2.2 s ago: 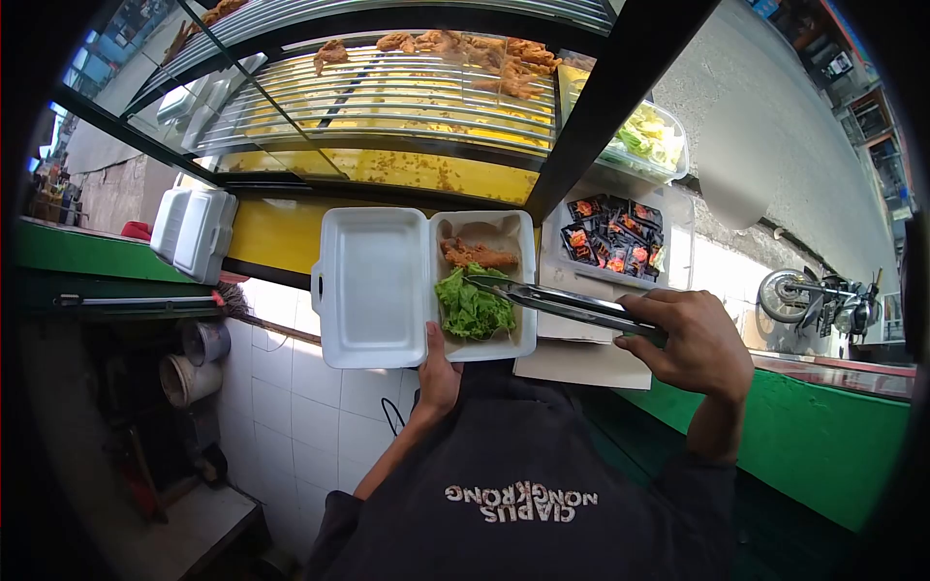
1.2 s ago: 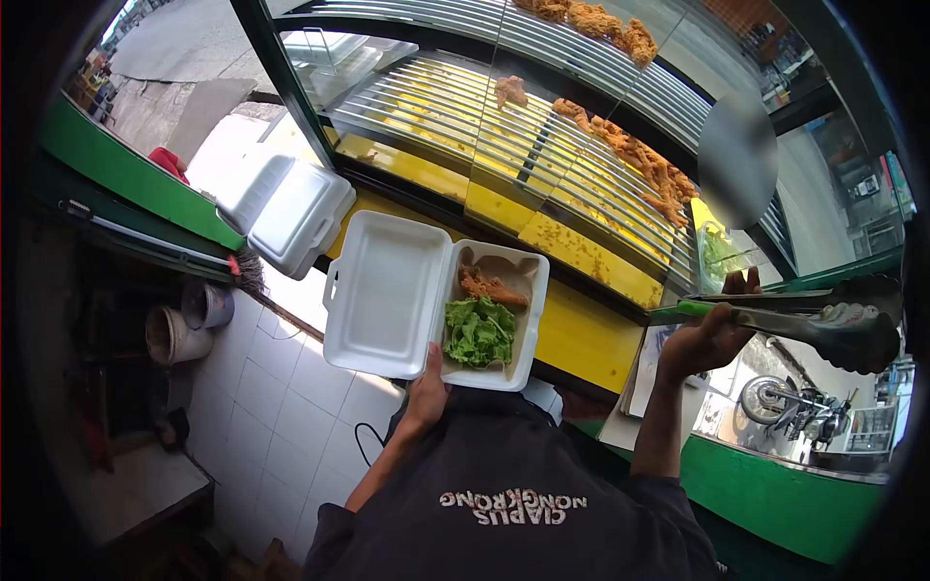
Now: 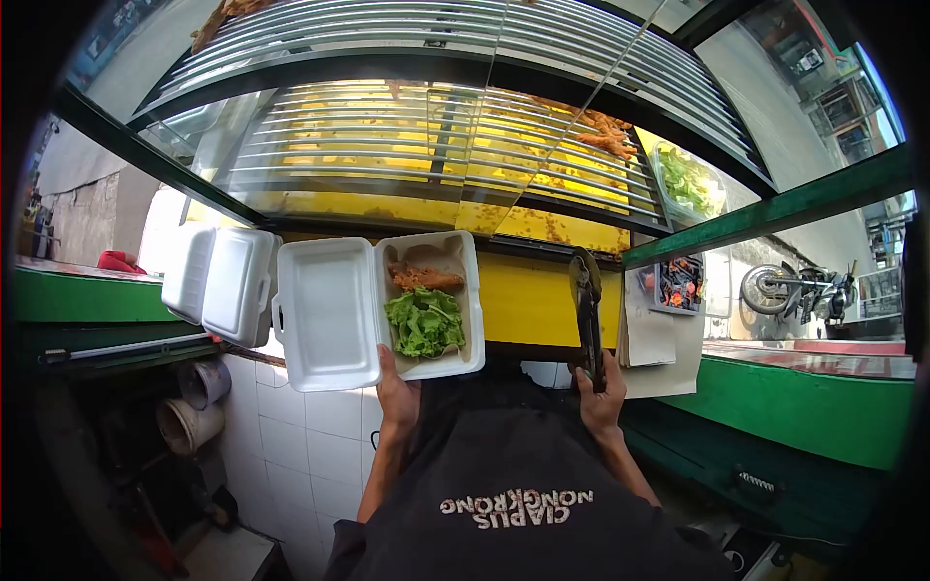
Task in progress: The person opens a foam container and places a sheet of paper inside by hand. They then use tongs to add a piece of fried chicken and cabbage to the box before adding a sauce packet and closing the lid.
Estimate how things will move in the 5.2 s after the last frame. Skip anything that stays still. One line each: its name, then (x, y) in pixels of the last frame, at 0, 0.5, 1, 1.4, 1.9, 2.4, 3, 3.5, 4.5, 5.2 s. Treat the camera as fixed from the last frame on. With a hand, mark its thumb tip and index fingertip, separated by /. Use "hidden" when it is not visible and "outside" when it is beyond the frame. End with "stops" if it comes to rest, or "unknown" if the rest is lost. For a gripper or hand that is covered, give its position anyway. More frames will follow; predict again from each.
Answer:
white foam clamshell container: (378, 309) (365, 326) (349, 349) (357, 332) (401, 316) (469, 310) (547, 324) (561, 328) (530, 333) (526, 318)
metal tongs with green grip: (587, 317) (540, 231) (521, 217) stops
black sauce packet: hidden hidden hidden hidden hidden hidden hidden (697, 291) (595, 341) hidden
green lettuce leaves: (424, 321) (410, 335) (394, 353) (405, 343) (449, 335) (510, 337) (577, 344) (593, 344) (562, 346) hidden
sliding glass door panel: (400, 138) (400, 138) (400, 138) (377, 128) (563, 148) (571, 145) (554, 151) stops
left hand: (373, 345)/(395, 324) (361, 364)/(379, 338) (354, 385)/(370, 356) (357, 370)/(380, 349) (397, 355)/(416, 340) (461, 349)/(473, 338) (547, 358)/(549, 340) (562, 363)/(567, 343) (533, 368)/(537, 345) (543, 411)/(501, 324)
right hand: (578, 368)/(596, 348) (551, 243)/(583, 214) (543, 296)/(568, 292) (396, 163)/(425, 150) (575, 181)/(593, 184) (699, 238)/(709, 242) (699, 270)/(692, 248) (707, 299)/(704, 288) (632, 332)/(628, 315) (561, 323)/(548, 329)

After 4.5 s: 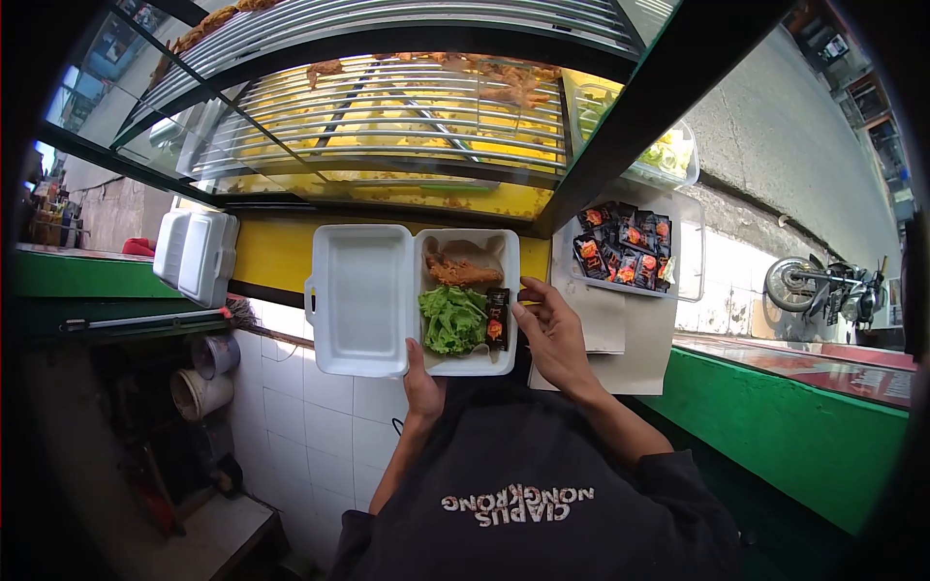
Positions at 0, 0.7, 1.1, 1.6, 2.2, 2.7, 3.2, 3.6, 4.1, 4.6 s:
white foam clamshell container: (414, 301) (401, 283) (427, 292) (363, 333) (232, 370) (159, 333) (134, 242) (134, 210) (149, 183) (143, 153)
closed white foam container: hidden hidden hidden hidden (164, 126) (164, 126) (164, 126) (171, 120) (189, 113) (152, 94)
left hand: (406, 337)/(432, 317) (387, 378)/(351, 281) (415, 350)/(408, 305) (346, 371)/(338, 357) (225, 408)/(222, 402) (149, 369)/(158, 356) (118, 265)/(132, 255) (127, 215)/(139, 210) (145, 178)/(158, 178) (141, 145)/(157, 145)
right hand: (521, 305)/(523, 286) (450, 293)/(442, 299) (457, 265)/(485, 231) (382, 352)/(384, 278) (254, 372)/(227, 315) (149, 328)/(155, 295) (147, 174)/(180, 154) (163, 115)/(197, 118) (184, 118)/(212, 123) (141, 106)/(168, 99)

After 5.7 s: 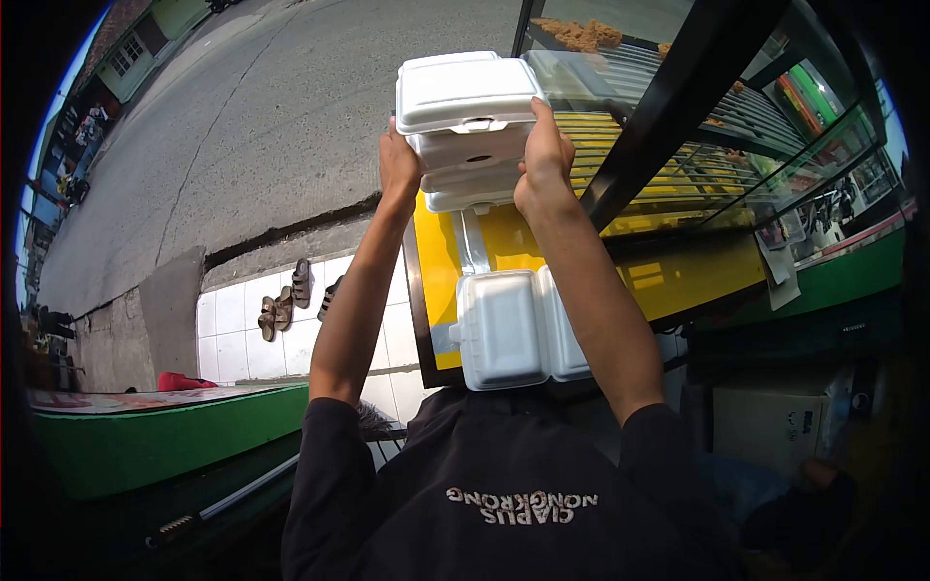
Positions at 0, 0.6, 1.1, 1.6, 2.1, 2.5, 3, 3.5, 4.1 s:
white foam clamshell container: (530, 328) (530, 328) (530, 328) (533, 323) (530, 326) (584, 309) (714, 363) (699, 411) (706, 310)
left hand: (395, 118)/(406, 133) (448, 339)/(451, 324) (455, 342)/(450, 325) (454, 339)/(447, 335) (467, 357)/(466, 338) (494, 365)/(486, 337) (549, 386)/(544, 360) (680, 413)/(668, 383) (701, 308)/(687, 296)
right hand: (533, 105)/(537, 129) (482, 378)/(495, 322) (476, 379)/(489, 320) (473, 392)/(489, 321) (482, 402)/(490, 324) (590, 352)/(620, 307) (757, 394)/(763, 391) (742, 427)/(735, 417) (754, 318)/(759, 304)

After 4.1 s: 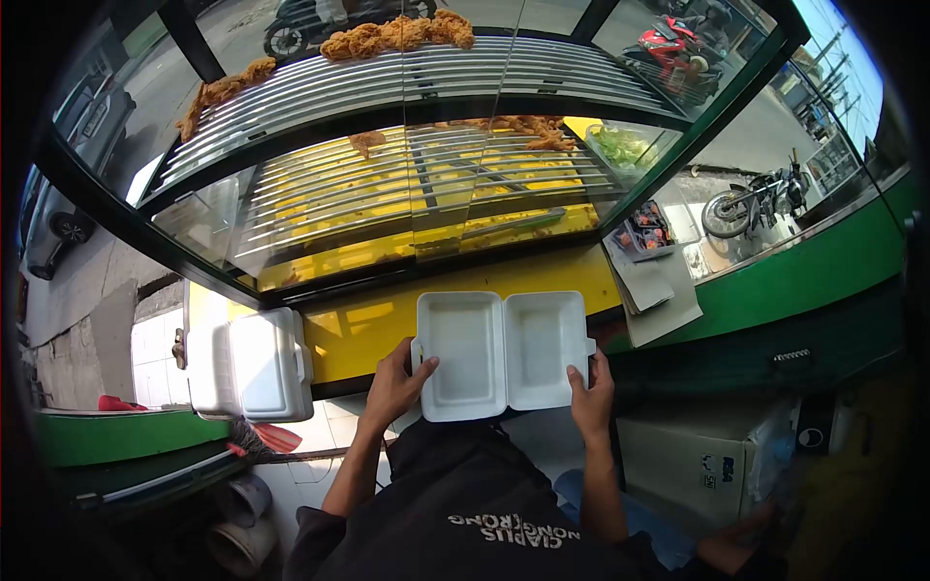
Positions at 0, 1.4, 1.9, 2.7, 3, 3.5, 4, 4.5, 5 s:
white foam clamshell container: (503, 353) (503, 313) (493, 317) (499, 311) stops
brown paper sheet: hidden hidden hidden (660, 269) (656, 280) (657, 271) (660, 255) (722, 274) (641, 281)
sliding glass door panel: (545, 138) (403, 163) (339, 186) stops
left hand: (435, 361)/(425, 343) (436, 323)/(423, 314) (438, 324)/(421, 312) (484, 296)/(468, 290) (656, 303)/(652, 289) (643, 298)/(638, 288) (639, 298)/(633, 273) (654, 322)/(647, 311) (621, 308)/(596, 295)
right hand: (570, 368)/(586, 345) (572, 190)/(585, 152) (452, 224)/(454, 164) (647, 320)/(648, 312) (658, 305)/(656, 293) (661, 287)/(655, 281) (673, 258)/(670, 253) (740, 255)/(736, 254) (673, 337)/(668, 310)

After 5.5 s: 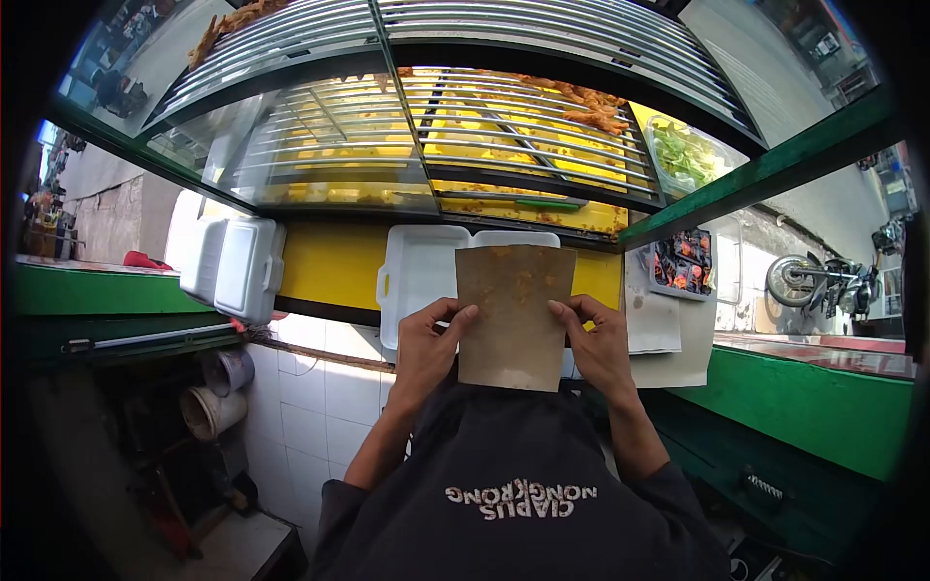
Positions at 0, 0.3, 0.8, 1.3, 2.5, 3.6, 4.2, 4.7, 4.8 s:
white foam clamshell container: (450, 276) (450, 276) (450, 276) (450, 276) (450, 276) (450, 276) (450, 276) (409, 323) (389, 326)
brown paper sheet: (513, 315) (509, 298) (514, 296) (523, 295) (516, 296) (517, 282) (511, 293) (452, 317) (434, 322)
left hand: (475, 314)/(471, 320) (477, 295)/(460, 297) (485, 294)/(471, 291) (506, 290)/(495, 260) (489, 326)/(518, 271) (486, 316)/(498, 283) (486, 355)/(495, 328) (424, 363)/(428, 348) (410, 363)/(411, 351)
right hand: (551, 311)/(558, 312) (542, 290)/(553, 292) (546, 286)/(559, 289) (546, 285)/(553, 289) (534, 325)/(534, 270) (531, 343)/(529, 317) (536, 301)/(538, 259) (491, 316)/(496, 309) (480, 314)/(488, 301)

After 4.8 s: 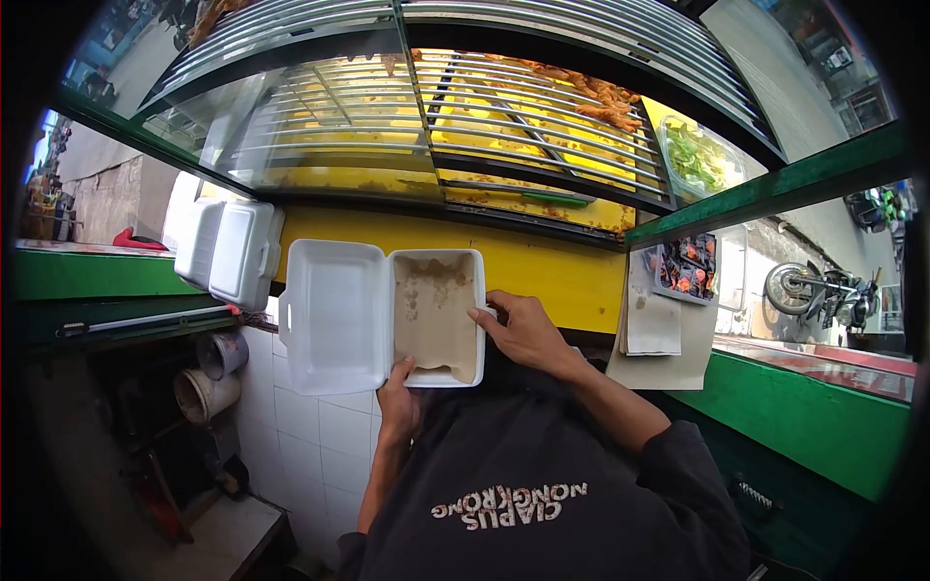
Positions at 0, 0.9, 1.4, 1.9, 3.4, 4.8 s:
metal tongs with green grip: (520, 192) (535, 237) (597, 196) (513, 83) (520, 312) (533, 326)
white foam clamshell container: (387, 317) (383, 283) (368, 280) (327, 289) (381, 281) (407, 282)
brown paper sheet: (434, 315) (430, 295) (411, 295) (372, 295) (434, 291) (460, 305)
fried chicken piece: hidden hidden hidden hidden (454, 234) (462, 272)
left hand: (408, 356)/(409, 342) (389, 328)/(391, 312) (369, 322)/(376, 313) (337, 329)/(346, 319) (406, 356)/(409, 339) (423, 340)/(429, 337)
right hand: (481, 309)/(490, 296) (572, 283)/(585, 256) (636, 273)/(657, 237) (544, 96)/(552, 76) (575, 400)/(601, 355) (584, 384)/(599, 336)

